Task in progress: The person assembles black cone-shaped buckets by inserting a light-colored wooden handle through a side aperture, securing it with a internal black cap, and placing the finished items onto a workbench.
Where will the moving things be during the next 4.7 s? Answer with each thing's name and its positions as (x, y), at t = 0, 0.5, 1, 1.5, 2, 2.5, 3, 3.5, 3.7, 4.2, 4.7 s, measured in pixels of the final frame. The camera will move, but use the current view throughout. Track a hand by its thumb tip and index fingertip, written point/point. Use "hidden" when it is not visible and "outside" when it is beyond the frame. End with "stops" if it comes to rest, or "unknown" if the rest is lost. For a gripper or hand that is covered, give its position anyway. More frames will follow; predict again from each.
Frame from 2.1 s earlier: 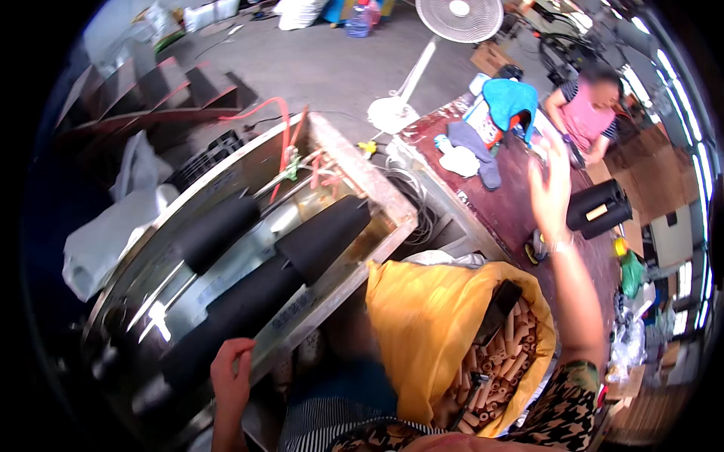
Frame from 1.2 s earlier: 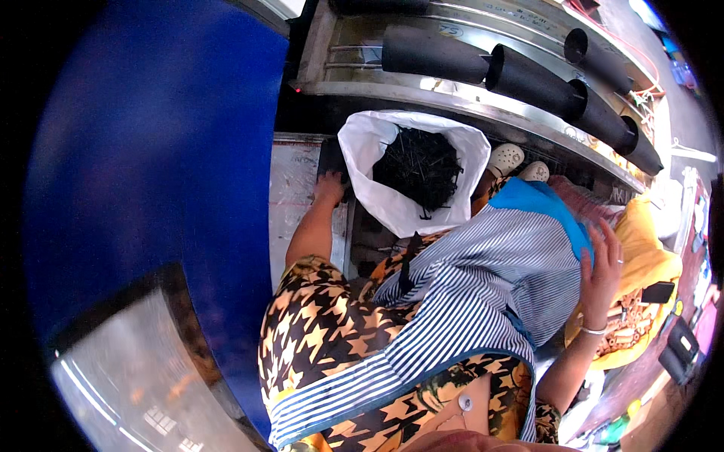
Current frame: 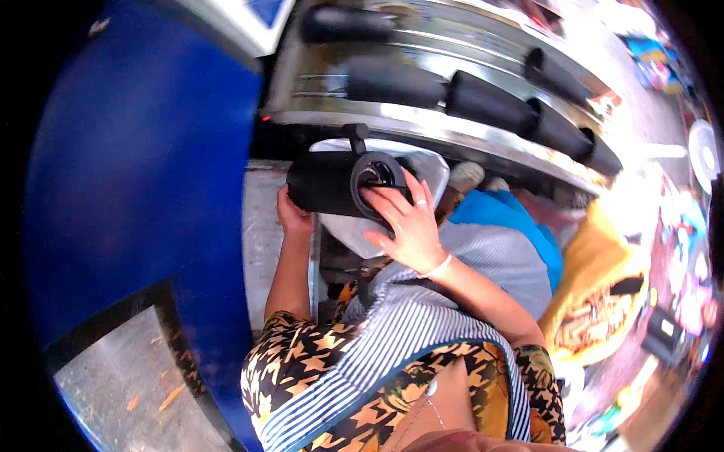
black plastic jug body: (343, 184) (384, 183) (390, 182) (411, 167) (462, 135) (496, 52) (508, 84) stops
black plastic jug body: (345, 25) (345, 25) (345, 25) (345, 25) (345, 25) (345, 25) (334, 58) (370, 27) (409, 36) (421, 155) (432, 153)
left hand: (282, 186)/(293, 177) (326, 170)/(341, 162) (338, 169)/(357, 165) (348, 170)/(358, 160) (371, 113)/(379, 107) (429, 20)/(417, 16) (374, 79)/(373, 73) (340, 16)/outside (375, 15)/outside (371, 142)/(390, 115) (400, 126)/(384, 119)
right hand: (371, 232)/(367, 193) (401, 229)/(395, 194) (415, 221)/(402, 188) (419, 206)/(422, 182) (498, 164)/(509, 153) (464, 196)/(465, 191) (452, 218)/(450, 218) (469, 216)/(465, 214) (487, 217)/(483, 214) (571, 264)/(574, 259) (639, 304)/(642, 303)

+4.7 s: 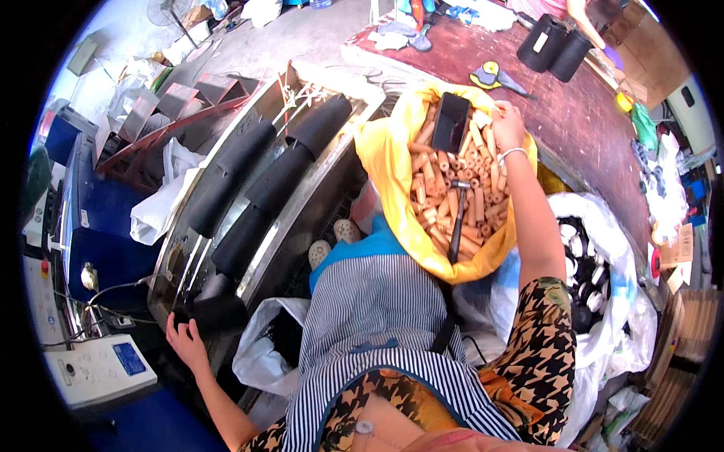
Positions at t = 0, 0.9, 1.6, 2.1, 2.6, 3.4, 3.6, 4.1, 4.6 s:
black plastic jug body: (212, 315) (215, 306) (213, 321) (178, 325) (165, 299) (225, 325) (258, 304) (382, 274) (367, 301)
gray and yellow cloth: (498, 78) (521, 141) (191, 338) (214, 284) (242, 311) (235, 288) (340, 285) (514, 183) (514, 183)
left hand: (192, 323)/(186, 328) (203, 301)/(191, 291) (209, 331)/(198, 327) (242, 339)/(224, 344) (205, 328)/(202, 326) (225, 316)/(233, 304) (207, 302)/(213, 291) (331, 286)/(321, 273) (294, 276)/(324, 293)
right hand: (491, 109)/(495, 103) (542, 142)/(545, 135) (223, 355)/(203, 339) (227, 311)/(208, 267) (229, 316)/(240, 282) (263, 313)/(251, 294) (311, 264)/(313, 274) (478, 180)/(483, 171) (419, 259)/(412, 245)

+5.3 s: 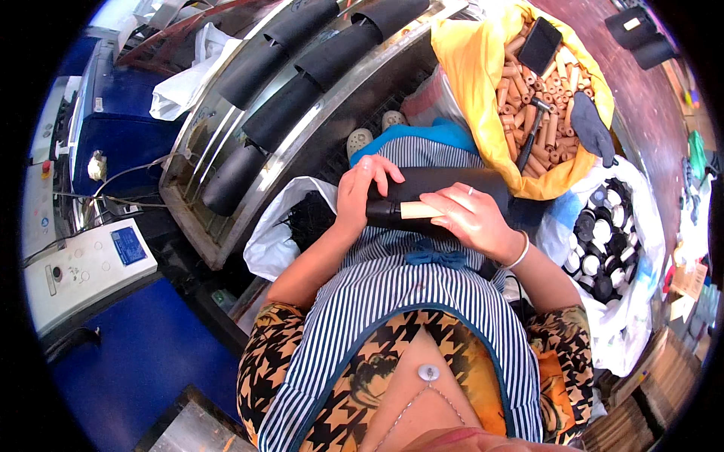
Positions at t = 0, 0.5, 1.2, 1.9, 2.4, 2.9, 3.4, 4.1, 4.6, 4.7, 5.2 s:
black plastic jug body: (436, 194) (446, 209) (401, 85) (398, 90) (387, 84) (378, 80) (424, 84) (438, 176) (424, 168) (434, 168) (466, 160)
light wooden handle: (422, 210) (427, 211) (343, 126) (366, 141) (361, 136) (355, 131) (380, 134) (402, 148) (392, 138) (402, 141) (403, 141)
black and white lid: hidden hidden (561, 253) (460, 107) (452, 103) (444, 89) (484, 120) hidden hidden hidden hidden
black round base cap: hidden hidden hidden hidden hidden hidden hidden (513, 292) (509, 276) (517, 249) (527, 157)
left hand: (364, 159)/(383, 192) (392, 165)/(399, 190) (349, 146)/(361, 135) (387, 133)/(412, 132) (380, 128)/(403, 125) (376, 123)/(392, 124) (404, 135)/(414, 132) (389, 155)/(387, 140) (361, 153)/(359, 134) (368, 155)/(366, 138) (372, 163)/(355, 141)
right hand: (436, 223)/(428, 197) (436, 205)/(444, 192) (552, 265)/(572, 245) (482, 114)/(507, 91) (477, 131)/(457, 79) (446, 128)/(459, 64) (468, 145)/(498, 117) (518, 288)/(518, 287) (508, 283)/(518, 266) (518, 253)/(528, 233) (541, 168)/(529, 138)

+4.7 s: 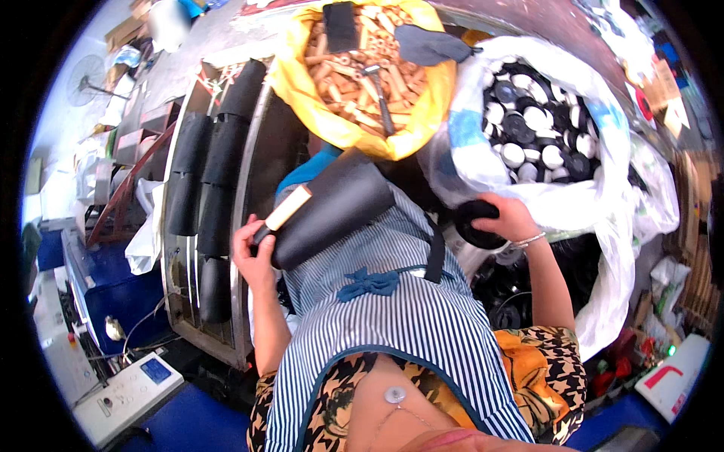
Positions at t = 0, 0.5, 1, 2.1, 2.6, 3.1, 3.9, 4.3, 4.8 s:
black plastic jug body: (331, 209) (306, 205) (286, 204) (287, 206) (284, 214) (276, 207) (296, 191) outside outside
light wooden handle: (287, 208) (269, 223) (240, 181) (216, 199) (229, 209) (244, 205) (340, 57) outside outside
black round base cap: (478, 224) (361, 150) (351, 156) (332, 153) (332, 163) (333, 158) hidden hidden hidden
left hand: (267, 238)/(256, 226) (234, 259)/(225, 246) (193, 212)/(203, 205) (181, 221)/(196, 215) (198, 231)/(195, 221) (201, 229)/(200, 220) (276, 159)/(263, 124) (232, 174)/(228, 169) (282, 362)/(284, 362)
right hand: (481, 227)/(481, 199) (375, 151)/(358, 127) (361, 211)/(350, 138) (465, 57)/(410, 29) (456, 52)/(396, 29) (348, 132)/(331, 114) (306, 167)/(290, 110) outside outside

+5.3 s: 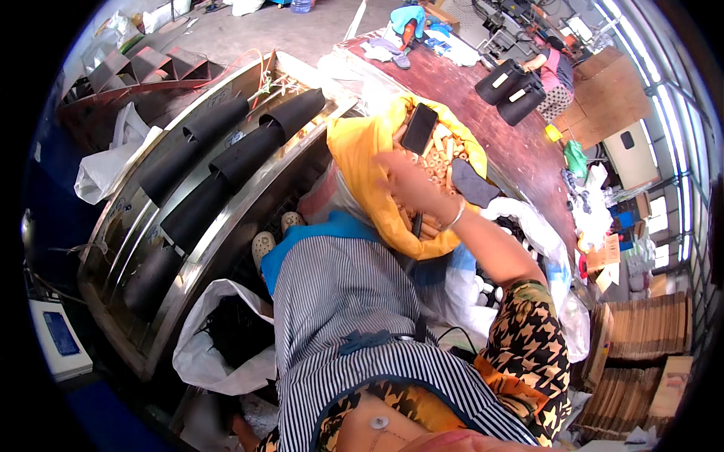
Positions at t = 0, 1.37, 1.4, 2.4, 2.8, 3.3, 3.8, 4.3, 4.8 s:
black plastic jug body: hidden (239, 393) (242, 394) (225, 342) (232, 318) (236, 321) (179, 276) (137, 218) (132, 216)
left hand: (205, 397)/(207, 399) (244, 413)/(252, 419) (245, 412)/(254, 418) (200, 359)/(204, 348) (208, 327)/(213, 316) (211, 332)/(220, 320) (153, 321)/(150, 310) (116, 231)/(110, 233) (240, 147)/(240, 129)
right hand: (378, 191)/(372, 166) (373, 305)/(322, 287) (373, 300)/(322, 282) (255, 358)/(222, 344) (251, 341)/(223, 329) (251, 336)/(226, 330) (239, 289)/(225, 254) (292, 306)/(294, 300) (291, 319)/(289, 312)

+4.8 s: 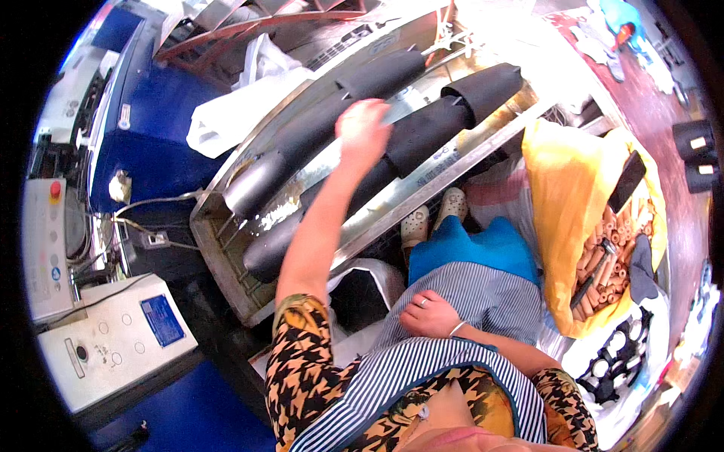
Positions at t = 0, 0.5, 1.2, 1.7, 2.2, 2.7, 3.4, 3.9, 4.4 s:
black plastic jug body: (485, 92) (485, 92) (454, 71) (450, 123) (471, 141) (496, 173) (525, 207) (530, 191) (501, 187)
black plastic jug body: (424, 133) (392, 148) (386, 176) (386, 176) (386, 176) (386, 176) (386, 176) hidden hidden
black plastic jug body: (368, 181) (307, 212) (310, 226) (310, 226) (310, 226) hidden hidden hidden hidden
black plastic jug body: (271, 247) (259, 265) (264, 293) stops
gray and yellow cloth: (643, 267) (643, 267) (643, 267) (643, 267) (643, 267) (643, 267) (563, 190) (507, 141) (480, 147)
left hand: (387, 130)/(386, 109) (426, 150)/(423, 135) (420, 116)/(429, 106) (440, 169)/(455, 161) (446, 183)/(457, 176) (495, 140)/(482, 96) (486, 177)/(514, 135) (497, 169)/(523, 124) (500, 169)/(499, 143)
right hand: (408, 323)/(409, 318) (428, 318)/(430, 314) (430, 320)/(430, 314) (443, 313)/(437, 303) (483, 180)/(497, 135) (583, 212)/(601, 193) (598, 202)/(582, 180) (496, 162)/(494, 151) (482, 170)/(475, 157)

